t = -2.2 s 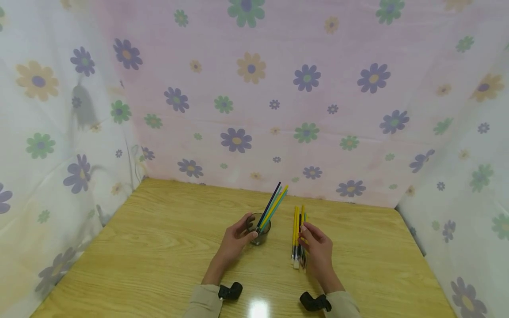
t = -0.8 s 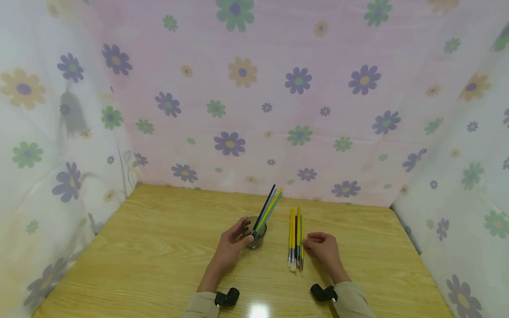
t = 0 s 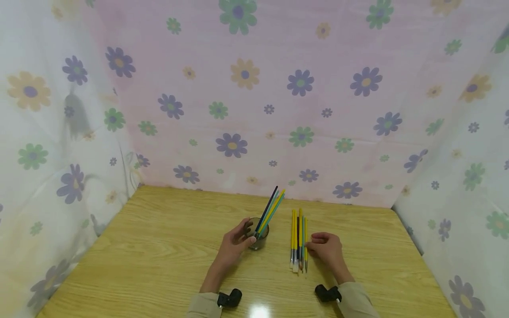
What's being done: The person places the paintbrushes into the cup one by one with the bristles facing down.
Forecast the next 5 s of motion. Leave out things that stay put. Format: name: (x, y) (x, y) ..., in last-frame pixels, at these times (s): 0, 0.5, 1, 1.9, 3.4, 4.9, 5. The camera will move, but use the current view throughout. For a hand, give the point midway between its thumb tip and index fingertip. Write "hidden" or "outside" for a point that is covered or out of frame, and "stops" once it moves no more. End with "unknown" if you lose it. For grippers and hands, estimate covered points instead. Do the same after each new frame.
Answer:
thin yellow paintbrush: (306, 243) (307, 244) (311, 246) (315, 246) (302, 214) (279, 208) (279, 207)
right hand: (303, 241) (304, 241) (306, 242) (309, 239) (295, 214) (273, 208) (272, 209)

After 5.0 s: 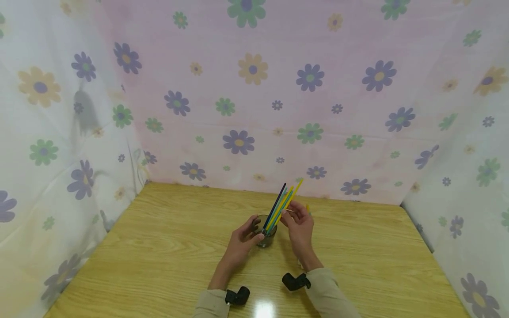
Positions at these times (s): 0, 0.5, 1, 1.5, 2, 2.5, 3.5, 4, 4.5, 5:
teal paintbrush: (311, 238) (311, 238) (311, 238) (311, 238) (311, 236) (312, 237) (319, 239) (321, 228) (312, 226) (304, 217)
right hand: (280, 206) (278, 212) (294, 221) (311, 234) (309, 236) (309, 240) (313, 237) (316, 228) (304, 228) (294, 220)

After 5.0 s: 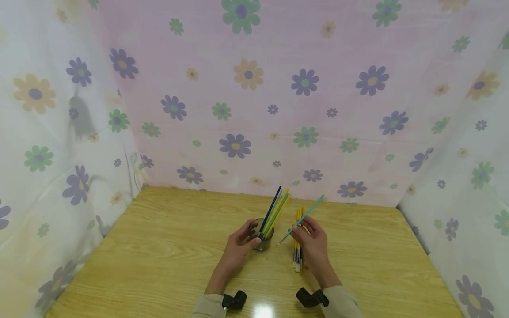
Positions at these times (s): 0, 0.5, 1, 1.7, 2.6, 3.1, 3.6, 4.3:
teal paintbrush: (301, 220) (293, 211) (284, 211) (278, 220) stops
right hand: (291, 222) (282, 213) (275, 216) (276, 223) (308, 230) (303, 233) stops

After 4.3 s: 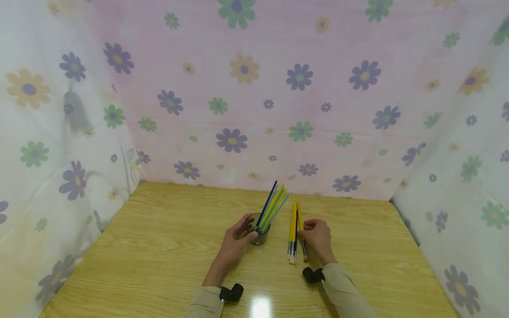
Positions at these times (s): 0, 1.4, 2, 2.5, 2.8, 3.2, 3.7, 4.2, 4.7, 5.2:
thick yellow paintbrush with brown bristles: (302, 231) (308, 232) (306, 213) (297, 204) (290, 205) (284, 206) (279, 216) stops
right hand: (297, 229) (304, 228) (299, 212) (287, 207) (280, 208) (276, 209) (272, 214) (280, 222) (297, 225) (295, 231)

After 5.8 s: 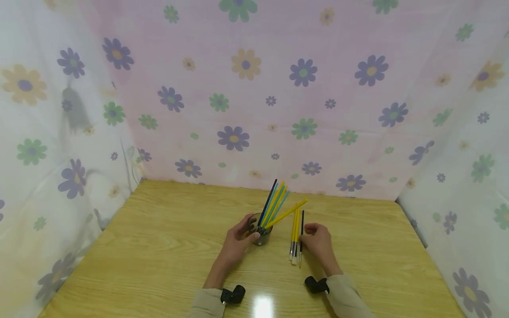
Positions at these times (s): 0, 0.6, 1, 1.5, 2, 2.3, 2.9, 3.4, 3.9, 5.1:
thin black paintbrush: (301, 237) (302, 236) (304, 236) (305, 234) (306, 224) (304, 212) (293, 198) (282, 202) (277, 207) (277, 207)
right hand: (298, 233) (297, 234) (297, 232) (300, 230) (298, 223) (294, 214) (284, 201) (274, 204) (272, 211) (297, 226)

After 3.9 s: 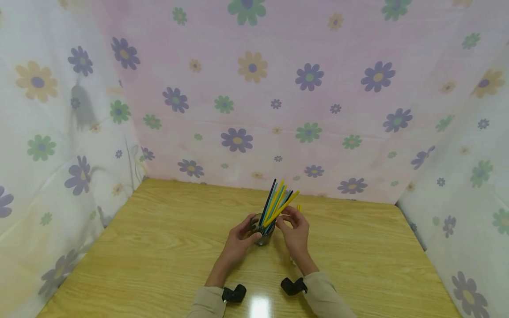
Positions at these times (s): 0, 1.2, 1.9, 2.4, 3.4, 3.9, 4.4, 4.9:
yellow flat paintbrush with white bristles: (297, 236) (297, 236) (303, 235) (303, 235) (302, 231) (306, 212) (298, 204) (286, 205)
right hand: (275, 212) (299, 228) (300, 228) (299, 230) (298, 225) (299, 213) (290, 205) (278, 209)

